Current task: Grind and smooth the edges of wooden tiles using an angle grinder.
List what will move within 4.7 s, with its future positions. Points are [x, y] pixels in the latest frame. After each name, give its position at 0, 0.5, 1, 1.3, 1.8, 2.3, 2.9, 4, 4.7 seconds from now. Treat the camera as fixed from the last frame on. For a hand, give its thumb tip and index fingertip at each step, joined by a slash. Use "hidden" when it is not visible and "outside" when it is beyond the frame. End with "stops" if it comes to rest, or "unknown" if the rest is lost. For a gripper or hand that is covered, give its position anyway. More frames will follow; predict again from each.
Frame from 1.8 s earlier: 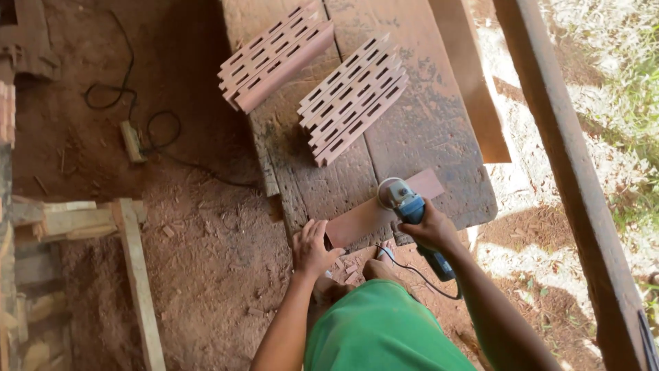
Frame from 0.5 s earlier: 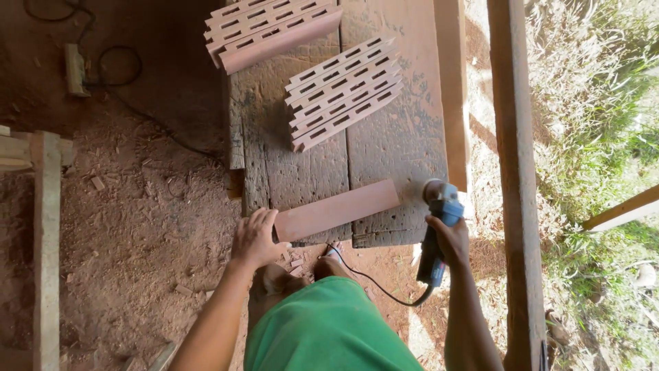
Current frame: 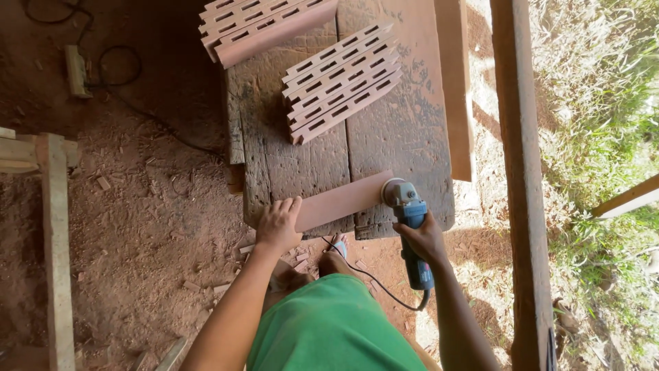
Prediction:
blue angle grinder: [412, 227] [370, 230] [403, 227] [419, 221] [469, 247] [468, 266] [455, 215] [357, 215] [412, 202]
slotted wooden tile: [341, 202] [338, 200] [338, 201] [340, 199] [358, 179] [414, 183] [360, 175] [359, 176] [354, 180]
left hand: [296, 228]/[299, 198] [293, 229]/[296, 199] [293, 228]/[296, 198] [293, 228]/[296, 197] [335, 229]/[322, 190] [365, 177]/[396, 143] [316, 202]/[308, 165] [301, 204]/[303, 177] [302, 205]/[303, 175]
right hand: [385, 228]/[407, 220] [350, 238]/[371, 221] [376, 231]/[398, 218] [395, 223]/[416, 212] [455, 241]/[467, 237] [455, 259]/[467, 257] [440, 216]/[452, 205] [338, 225]/[359, 195] [386, 206]/[406, 196]

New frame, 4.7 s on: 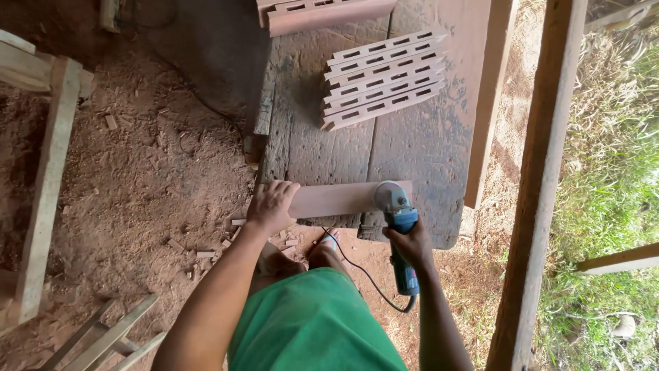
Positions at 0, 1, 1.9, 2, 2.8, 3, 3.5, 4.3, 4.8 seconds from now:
blue angle grinder: [402, 231] [403, 226] [368, 216] [387, 213] [444, 210] [426, 206] [372, 207] [329, 208] [394, 205]
slotted wooden tile: [348, 199] [350, 196] [346, 193] [349, 192] [350, 186] [354, 182] [357, 180] [364, 179] [358, 182]
left hand: [292, 215]/[298, 185] [299, 217]/[297, 182] [295, 218]/[292, 185] [298, 218]/[293, 184] [297, 221]/[284, 179] [299, 209]/[290, 173] [301, 209]/[297, 175] [307, 211]/[299, 177] [306, 213]/[300, 176]
right hand: [377, 231]/[396, 224] [373, 224]/[396, 218] [343, 221]/[366, 204] [360, 214]/[380, 204] [421, 196]/[438, 202] [396, 201]/[420, 201] [346, 209]/[370, 201] [304, 214]/[332, 189] [363, 199]/[386, 195]

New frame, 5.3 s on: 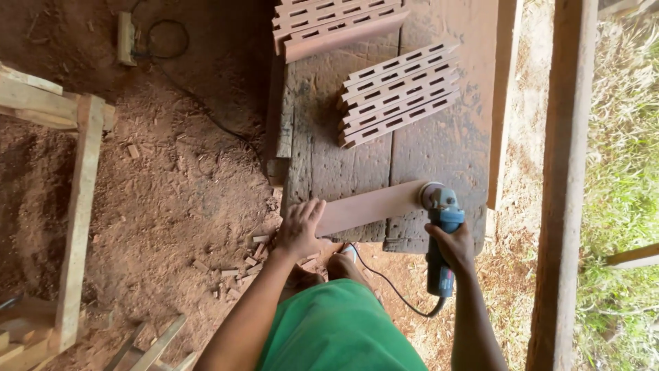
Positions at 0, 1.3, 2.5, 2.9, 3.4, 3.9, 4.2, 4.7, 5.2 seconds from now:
blue angle grinder: [444, 232] [428, 233] [382, 239] [378, 238] [416, 236] [428, 240] [404, 233] [352, 233] [399, 227]
slotted wooden tile: [372, 207] [357, 203] [345, 204] [345, 204] [347, 207] [350, 209] [338, 210] [350, 207] [335, 209]
left hand: [328, 241]/[324, 202] [315, 234]/[316, 200] [305, 230]/[305, 195] [305, 231]/[305, 198] [307, 234]/[308, 199] [309, 240]/[305, 198] [298, 237]/[291, 203] stops
right hand: [414, 223]/[436, 221] [403, 234]/[422, 221] [368, 248]/[386, 223] [364, 246]/[381, 222] [398, 242]/[417, 221] [404, 234]/[423, 226] [385, 234]/[407, 217] [338, 243]/[356, 218] [381, 229]/[403, 213]

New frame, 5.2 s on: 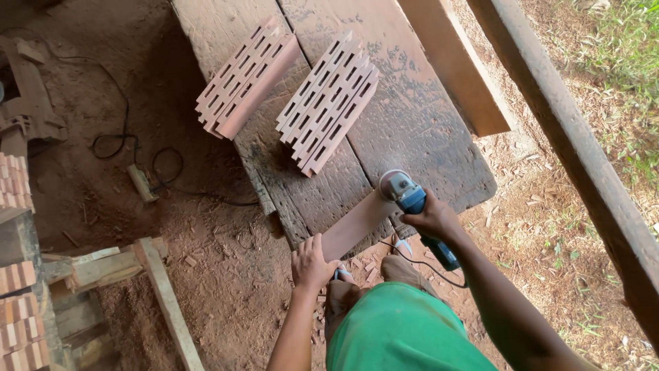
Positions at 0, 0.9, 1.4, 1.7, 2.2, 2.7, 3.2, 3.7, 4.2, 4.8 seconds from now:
blue angle grinder: [417, 210] [434, 216] [407, 230] [440, 204] [405, 217] [424, 199] [435, 187] [420, 200] [397, 221] [475, 174]
slotted wooden tile: [357, 224] [362, 211] [359, 208] [361, 209] [360, 209] [360, 209] [364, 207] [374, 202] stops
left hand: [338, 262]/[319, 236] [340, 257]/[323, 227] [336, 257]/[321, 225] [337, 258]/[322, 227] [336, 258]/[322, 227] [337, 258]/[322, 227] [349, 255]/[322, 223] [352, 252]/[331, 228] [355, 249]/[334, 227] [353, 250]/[323, 222]
right hand: [399, 221]/[417, 194] [410, 226]/[428, 201] [394, 244]/[405, 213] [415, 213]/[435, 189] [389, 227]/[406, 199] [403, 211]/[419, 182] [411, 198]/[432, 178] [396, 215]/[411, 193] [382, 242]/[389, 206] [437, 182]/[464, 166]

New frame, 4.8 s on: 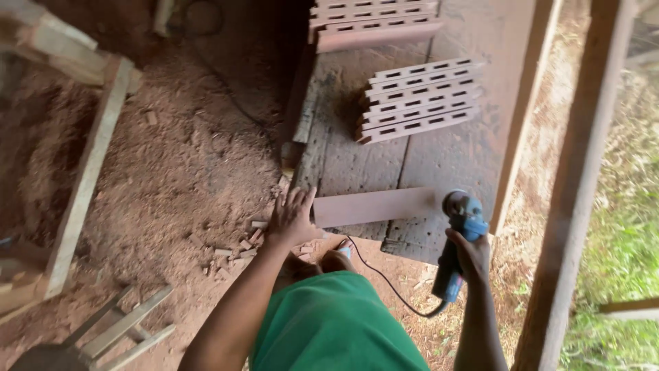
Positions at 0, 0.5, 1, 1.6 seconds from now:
blue angle grinder: [463, 240] [457, 257] [464, 269] [466, 271]
slotted wooden tile: [375, 206] [385, 202] [384, 198] [387, 192]
left hand: [320, 232]/[314, 190] [335, 228]/[329, 199] [334, 218]/[328, 199] [335, 211]/[337, 206]
right hand: [435, 227]/[455, 229] [444, 250]/[460, 244] [448, 263]/[464, 259] [450, 266]/[465, 262]

